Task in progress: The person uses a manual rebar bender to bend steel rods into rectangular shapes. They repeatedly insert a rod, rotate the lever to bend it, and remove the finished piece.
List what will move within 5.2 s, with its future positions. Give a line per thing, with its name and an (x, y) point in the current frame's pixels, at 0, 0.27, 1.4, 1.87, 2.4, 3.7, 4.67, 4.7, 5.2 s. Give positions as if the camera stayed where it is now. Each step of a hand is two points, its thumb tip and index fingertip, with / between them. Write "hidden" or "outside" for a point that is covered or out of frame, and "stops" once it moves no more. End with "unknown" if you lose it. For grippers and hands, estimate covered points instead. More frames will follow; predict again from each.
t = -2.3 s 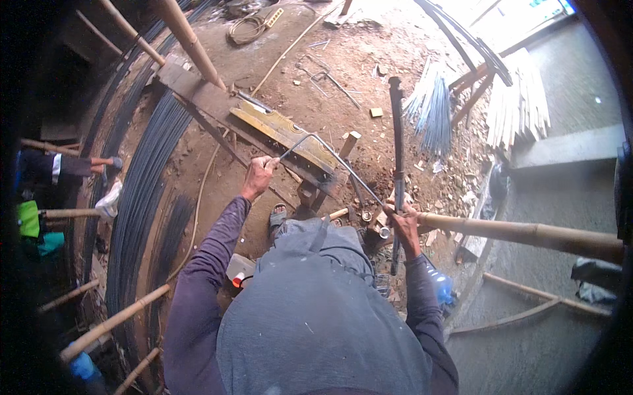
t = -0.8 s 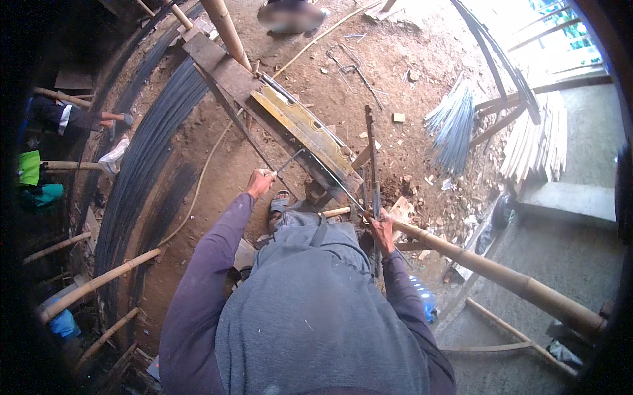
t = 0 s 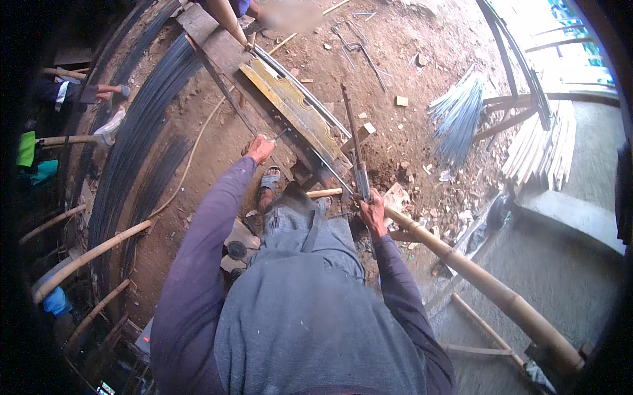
metal rebar bending lever with pipe handle: (360, 168) (376, 179) (399, 152) (397, 149) (394, 150) (393, 159) (390, 162) stops
left hand: (273, 143)/(266, 148) (278, 140)/(270, 148) (287, 129)/(274, 141) (287, 128)/(274, 143) (284, 129)/(273, 144) (283, 129)/(270, 141) stops
right hand: (360, 199)/(362, 194) (373, 205)/(377, 205) (424, 143)/(425, 142) (422, 139)/(422, 138) (419, 138)/(419, 138) (415, 154)/(417, 151) (412, 155)/(413, 153) (412, 156)/(413, 154) (426, 162)/(428, 160)

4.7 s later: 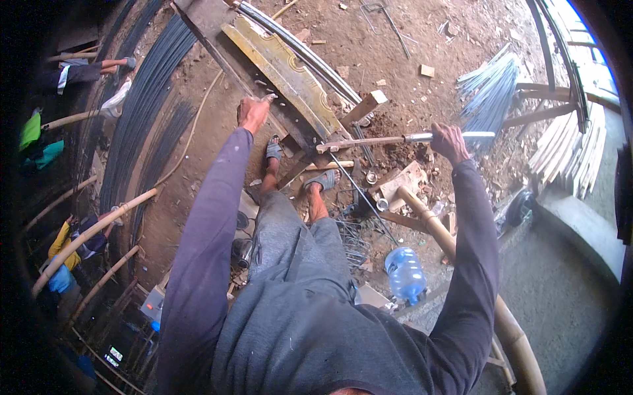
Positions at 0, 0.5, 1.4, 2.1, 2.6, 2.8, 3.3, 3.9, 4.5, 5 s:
metal rebar bending lever with pipe handle: (407, 138) (406, 142) (347, 211) (336, 216) (338, 212) (338, 221) (314, 218) (313, 195) (307, 244) (337, 259)
bent steel rebar rod: (313, 133) (308, 128) (303, 116) (315, 111) (316, 113) (317, 115) (323, 114) (317, 121) (301, 139) (303, 172)
left hand: (274, 95)/(259, 111) (271, 94)/(257, 107) (244, 134)/(241, 131) (245, 194)/(241, 198) (247, 197)/(243, 203) (246, 200)/(248, 204) (243, 198)/(250, 194) (260, 112)/(257, 121) (283, 119)/(271, 122) (287, 98)/(286, 105)
right hand: (433, 133)/(435, 132) (449, 143)/(452, 141) (344, 246)/(355, 255) (330, 257)/(338, 261) (331, 255)/(338, 262) (321, 258)/(327, 265) (273, 251)/(274, 258) (265, 219)/(273, 217) (271, 245)/(273, 234) (333, 249)/(319, 248)

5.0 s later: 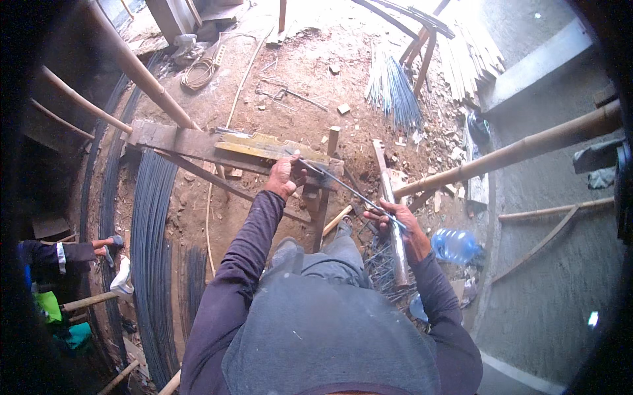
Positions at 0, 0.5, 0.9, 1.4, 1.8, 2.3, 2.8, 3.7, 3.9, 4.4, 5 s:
metal rebar bending lever with pipe handle: (390, 202) (395, 184) (409, 172) (409, 185) (396, 198) (414, 150) (346, 145) (350, 146) (344, 152) (369, 159) (386, 153)
bent steel rebar rod: (334, 178) (347, 172) (339, 138) (320, 152) (310, 165) (307, 169) (324, 185) (268, 162) (268, 165) (267, 173) (268, 173)
left hand: (296, 153)/(298, 157) (316, 157)/(311, 160) (338, 171)/(338, 162) (290, 185)/(289, 174) (284, 177)/(282, 173) (299, 180)/(297, 179) (340, 187)/(337, 182) (261, 185)/(262, 197) (259, 187)/(260, 196) (264, 187)/(265, 198) (266, 176)/(268, 183)
right hand: (382, 199)/(376, 207) (381, 174)/(380, 179) (394, 161)/(391, 172) (431, 224)/(429, 218) (434, 232)/(430, 225) (430, 195)/(428, 182) (385, 187)/(381, 178) (361, 179)/(363, 179) (357, 182)/(361, 182) (392, 182)/(397, 176) (408, 143)/(409, 137)

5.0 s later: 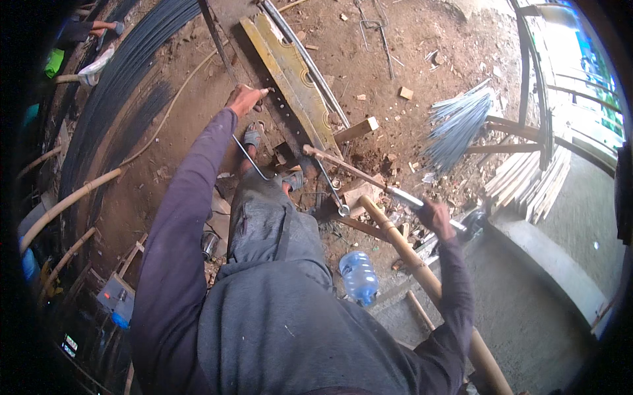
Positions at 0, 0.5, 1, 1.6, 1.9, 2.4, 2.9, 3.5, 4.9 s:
metal rebar bending lever with pipe handle: (388, 190) (396, 162) (390, 152) (391, 154) (386, 164) (388, 154) (387, 164) (380, 177) (317, 225)
left hand: (265, 92)/(261, 99) (266, 90)/(255, 103) (263, 92)/(252, 104) (267, 88)/(256, 103) (262, 87)/(251, 99) (262, 88)/(254, 99) (260, 88)/(251, 98) (263, 88)/(250, 100) (260, 163)/(268, 183)
right hand: (413, 207)/(420, 203) (430, 166)/(436, 164) (423, 152)/(430, 148) (425, 153)/(429, 150) (419, 167)/(423, 166) (424, 155)/(428, 153) (423, 166)/(424, 164) (424, 190)/(426, 189) (313, 275)/(321, 275)

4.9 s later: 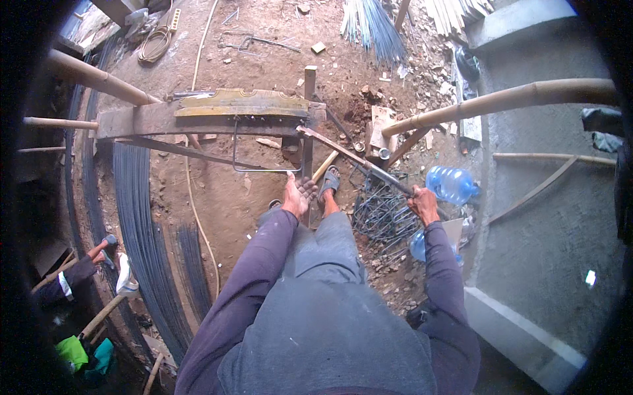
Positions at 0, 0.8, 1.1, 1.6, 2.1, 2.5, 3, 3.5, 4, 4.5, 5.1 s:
metal rebar bending lever with pipe handle: (369, 167) (358, 178) (361, 170) (373, 179) (393, 164) (373, 173) (372, 151) (354, 107) (332, 103) (319, 105) (328, 116)
bent steel rebar rod: (235, 138) (237, 141) (237, 140) (263, 141) (282, 150) (295, 159) (314, 152) (316, 157) (294, 153) (279, 156) (275, 153)
left hand: (287, 173)/(307, 179) (287, 173)/(297, 176) (290, 171)/(303, 180) (227, 131)/(230, 135) (236, 156)/(243, 163) (280, 183)/(286, 186) (292, 178)/(292, 175) (302, 186)/(298, 180) (263, 149)/(265, 166) (247, 149)/(250, 158) (248, 145)/(249, 155)
right hand: (409, 200)/(414, 194) (391, 221)/(399, 218) (398, 207)/(406, 207) (376, 225)/(384, 231) (379, 219)/(383, 227) (368, 226)/(372, 227) (367, 205)/(366, 204) (337, 161)/(339, 162) (318, 158)/(321, 157) (299, 161)/(303, 160) (300, 161)/(303, 163)

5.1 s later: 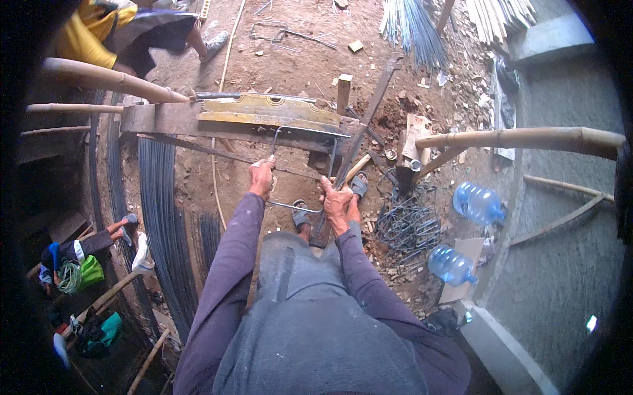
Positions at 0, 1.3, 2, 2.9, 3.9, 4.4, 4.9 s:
metal rebar bending lever with pipe handle: (360, 133) (408, 171) (399, 193) (390, 144) (403, 91) (392, 88) (403, 106)
left hand: (273, 156)/(273, 167) (274, 163)/(278, 169) (273, 159)/(277, 166) (273, 158)/(275, 165) (304, 131)/(267, 148) (302, 137)/(263, 151) (300, 136)/(261, 152)
right hand: (326, 179)/(329, 181) (416, 214)/(425, 213) (421, 228)/(429, 224) (436, 160)/(438, 156) (427, 69)/(429, 65) (410, 60)/(411, 59) (422, 83)/(427, 83)

